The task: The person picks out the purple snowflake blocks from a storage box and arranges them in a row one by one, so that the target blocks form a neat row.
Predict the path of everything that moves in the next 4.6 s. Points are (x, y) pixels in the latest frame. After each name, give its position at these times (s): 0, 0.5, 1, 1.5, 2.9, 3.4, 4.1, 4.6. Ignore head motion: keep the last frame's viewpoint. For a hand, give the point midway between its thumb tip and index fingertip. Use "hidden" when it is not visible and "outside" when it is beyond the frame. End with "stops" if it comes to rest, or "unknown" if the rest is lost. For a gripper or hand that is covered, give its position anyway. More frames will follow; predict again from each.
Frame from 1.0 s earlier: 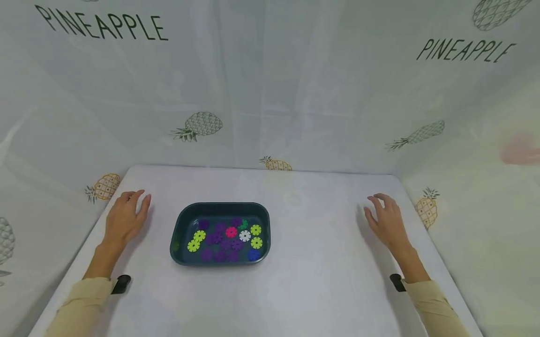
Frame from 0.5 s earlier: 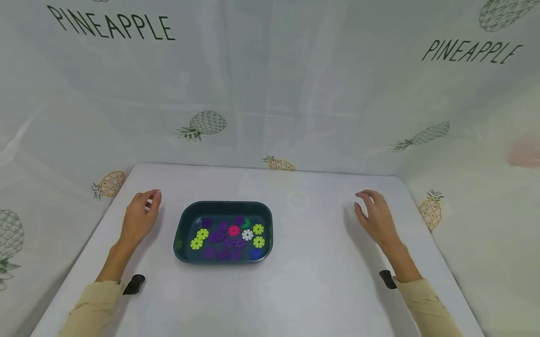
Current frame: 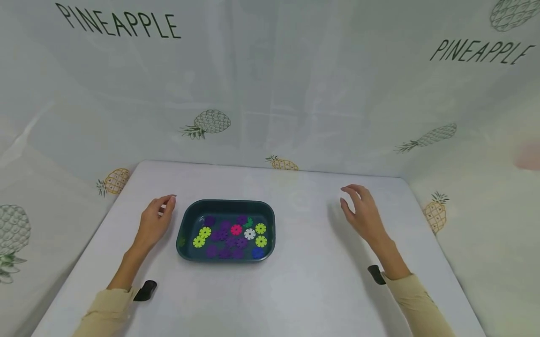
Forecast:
purple snowflake block: (241, 242) (241, 242) (241, 242) (241, 242) (242, 240) (246, 235) (266, 207) (281, 195)
left hand: (169, 200) (182, 209) (187, 211) stops
right hand: (346, 197) (324, 193) (298, 195) (269, 208) (241, 248) (245, 238) (265, 211) (282, 195)

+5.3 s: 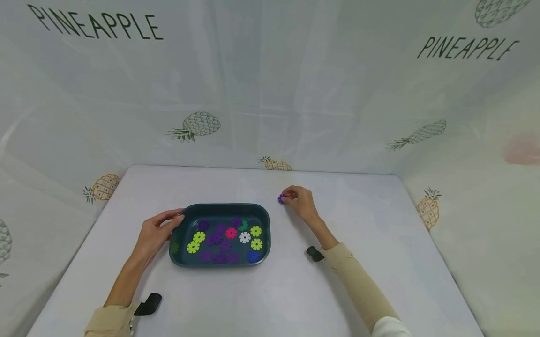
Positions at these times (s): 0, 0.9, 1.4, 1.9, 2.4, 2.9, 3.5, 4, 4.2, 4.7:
purple snowflake block: (237, 223) (237, 223) (237, 223) (237, 223) (237, 223) (237, 223) (236, 226) (237, 224) (239, 221) (251, 206)
right hand: (284, 198) (281, 198) (267, 200) (249, 209) (237, 219) (232, 227) (233, 228) (235, 226) (238, 222) (249, 209)

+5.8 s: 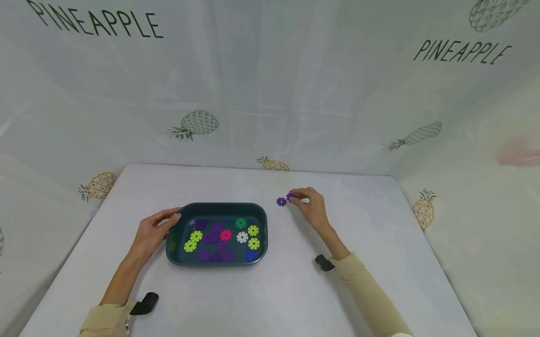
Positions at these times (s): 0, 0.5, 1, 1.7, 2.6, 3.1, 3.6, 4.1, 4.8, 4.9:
right hand: (292, 197) (296, 202) (296, 201) (284, 196) (244, 212) (232, 231) (222, 251) (222, 260) (230, 259) (230, 256)

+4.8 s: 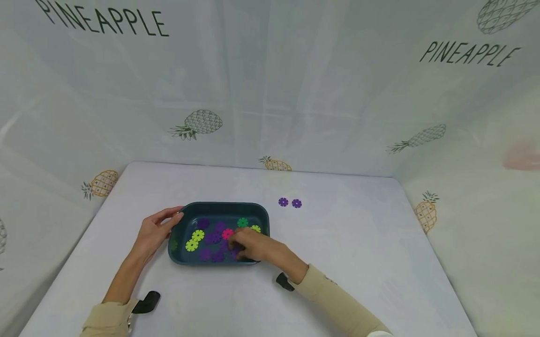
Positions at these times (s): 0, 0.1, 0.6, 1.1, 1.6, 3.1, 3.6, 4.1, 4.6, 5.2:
purple snowflake block: (234, 251) (234, 248) (241, 230) (255, 204) (272, 197) (308, 204) stops
right hand: (232, 259) (232, 256) (240, 233) (256, 207) (274, 196) (313, 202) (300, 199) (281, 200) (254, 209) (230, 225)

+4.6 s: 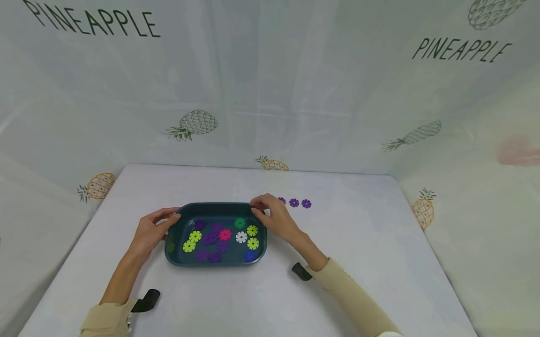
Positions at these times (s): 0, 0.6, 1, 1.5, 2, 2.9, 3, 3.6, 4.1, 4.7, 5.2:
purple snowflake block: (222, 246) (222, 246) (222, 246) (222, 246) (224, 246) (229, 247) (229, 245) (245, 221) (262, 205) (288, 198) (306, 196)
right hand: (251, 209) (227, 225) (217, 239) (217, 250) (220, 255) (226, 251) (226, 247) (245, 223) (263, 206) (291, 198) (309, 197)

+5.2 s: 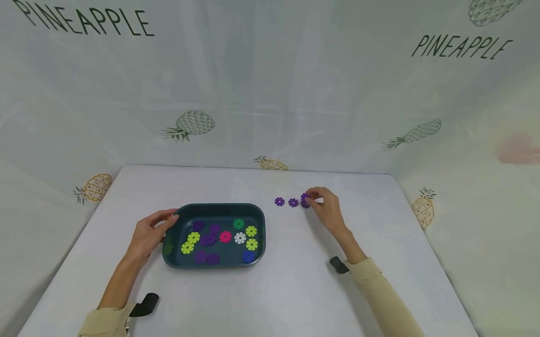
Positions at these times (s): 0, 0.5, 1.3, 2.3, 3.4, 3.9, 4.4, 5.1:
purple snowflake block: (305, 197) (316, 200) (318, 203) stops
purple snowflake block: (213, 259) (213, 259) (213, 259) (213, 259) (213, 259) (213, 259) (213, 259) (223, 246)
right hand: (309, 198) (320, 201) (320, 202) (282, 202) (224, 229) (209, 248) (209, 264) (220, 250)

